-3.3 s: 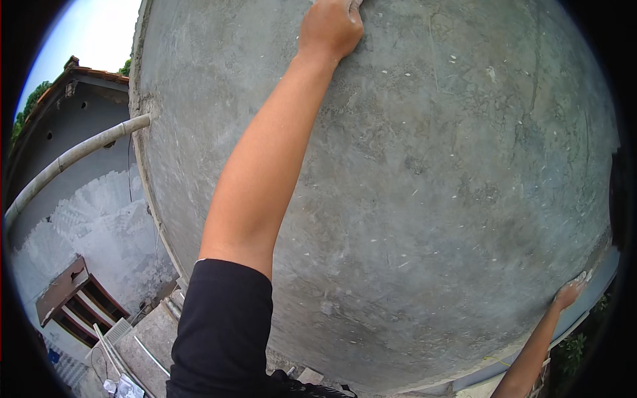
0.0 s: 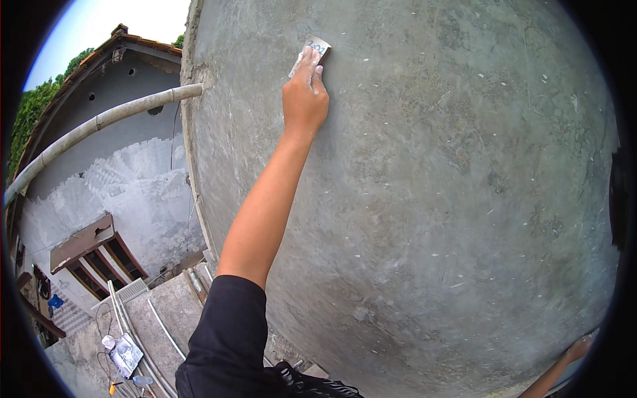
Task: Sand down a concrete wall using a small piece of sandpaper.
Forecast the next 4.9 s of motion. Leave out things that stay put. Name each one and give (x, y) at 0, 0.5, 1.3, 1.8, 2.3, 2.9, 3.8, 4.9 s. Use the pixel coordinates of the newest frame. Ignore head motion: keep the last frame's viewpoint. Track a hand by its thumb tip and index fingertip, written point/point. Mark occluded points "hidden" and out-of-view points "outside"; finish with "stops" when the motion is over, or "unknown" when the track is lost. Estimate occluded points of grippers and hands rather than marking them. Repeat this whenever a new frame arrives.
small white sandpaper piece with blue print: (312, 54) (271, 63) (281, 77) (425, 113) (415, 93) (426, 87) (442, 117) (385, 242)
left hand: (319, 68)/(318, 53) (283, 73)/(278, 64) (293, 92)/(290, 79) (416, 138)/(437, 108) (418, 121)/(428, 91) (424, 122)/(438, 94) (433, 154)/(454, 123) (397, 277)/(387, 233)

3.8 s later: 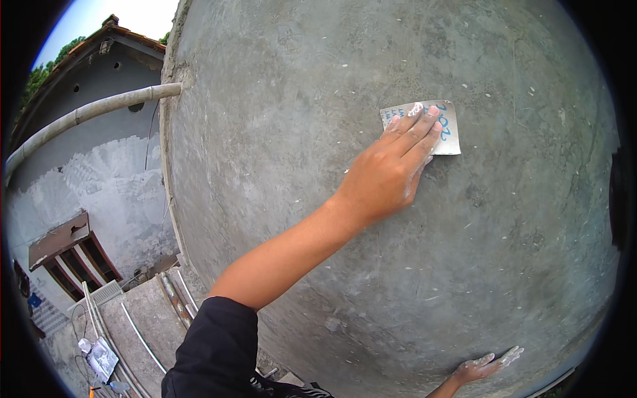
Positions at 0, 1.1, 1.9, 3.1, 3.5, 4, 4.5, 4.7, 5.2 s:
small white sandpaper piece with blue print: (421, 127) (356, 254) (348, 236) (341, 210) (362, 219) (352, 203) (347, 194) (345, 230) (364, 238)
left hand: (410, 165)/(433, 134) (369, 289)/(359, 245) (366, 276)/(352, 231) (358, 254)/(345, 209) (378, 261)/(368, 211) (368, 251)/(354, 204) (363, 238)/(349, 190) (361, 269)/(354, 223) (374, 275)/(360, 230)

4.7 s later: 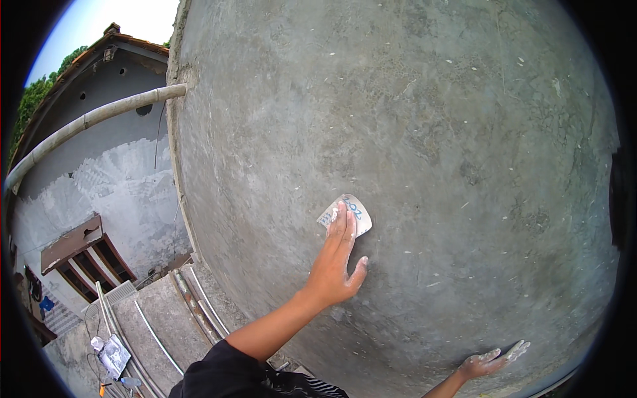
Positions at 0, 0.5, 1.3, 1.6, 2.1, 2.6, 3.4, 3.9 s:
small white sandpaper piece with blue print: (344, 216) (363, 223) (336, 203) (314, 203) (303, 202) (305, 216) (334, 243) (334, 238)
left hand: (362, 255)/(352, 208) (375, 261)/(359, 215) (361, 244)/(342, 203) (342, 236)/(320, 199) (331, 233)/(309, 200) (335, 251)/(314, 219) (346, 279)/(335, 245) (347, 275)/(337, 239)

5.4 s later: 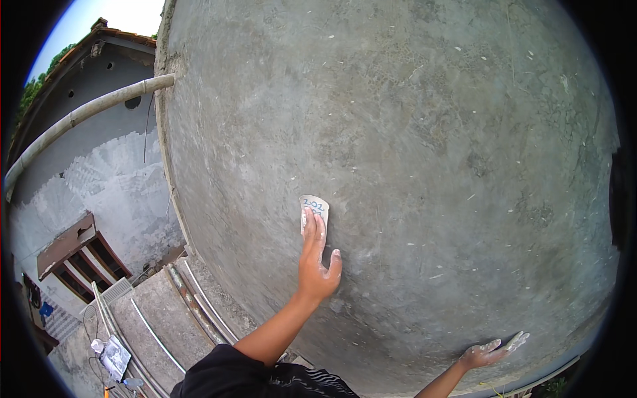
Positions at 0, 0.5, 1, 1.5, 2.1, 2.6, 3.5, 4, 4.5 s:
small white sandpaper piece with blue print: (315, 214) (341, 242) (315, 241) (282, 235) (282, 218) (321, 220) (295, 193) (306, 200) (307, 193)
left hand: (340, 259)/(330, 221) (342, 275)/(337, 239) (329, 275)/(315, 241) (316, 270)/(293, 240) (313, 253)/(292, 223) (322, 251)/(312, 216) (302, 216)/(299, 192) (303, 215)/(304, 191) (305, 214)/(305, 188)

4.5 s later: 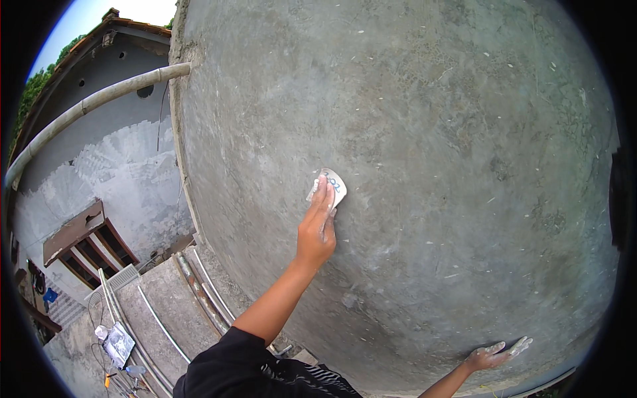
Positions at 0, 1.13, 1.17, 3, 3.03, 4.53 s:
small white sandpaper piece with blue print: (327, 187) (312, 182) (321, 187) (320, 182) (311, 175) (296, 189)
left hand: (324, 208)/(326, 182) (323, 214)/(326, 188) (325, 216)/(329, 189) (326, 212)/(334, 187) (324, 211)/(330, 185) (302, 215)/(300, 189)
right hand: (507, 343)/(527, 339) (487, 340)/(508, 330) (487, 340)/(508, 330) (486, 338)/(508, 330) stops

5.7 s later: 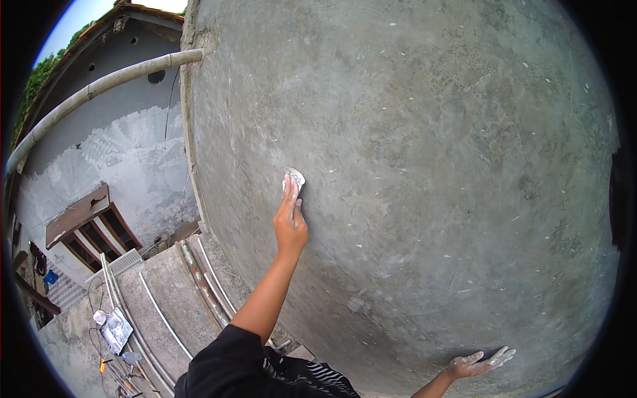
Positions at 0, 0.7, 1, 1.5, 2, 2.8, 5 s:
small white sandpaper piece with blue print: (293, 182) (288, 180) (299, 192) (293, 191) (317, 223) (288, 207) (274, 212)
left hand: (297, 204)/(294, 182) (297, 205)/(294, 181) (300, 210)/(299, 187) (298, 213)/(297, 189) (329, 246)/(316, 217) (307, 230)/(290, 208) (288, 228)/(275, 215)

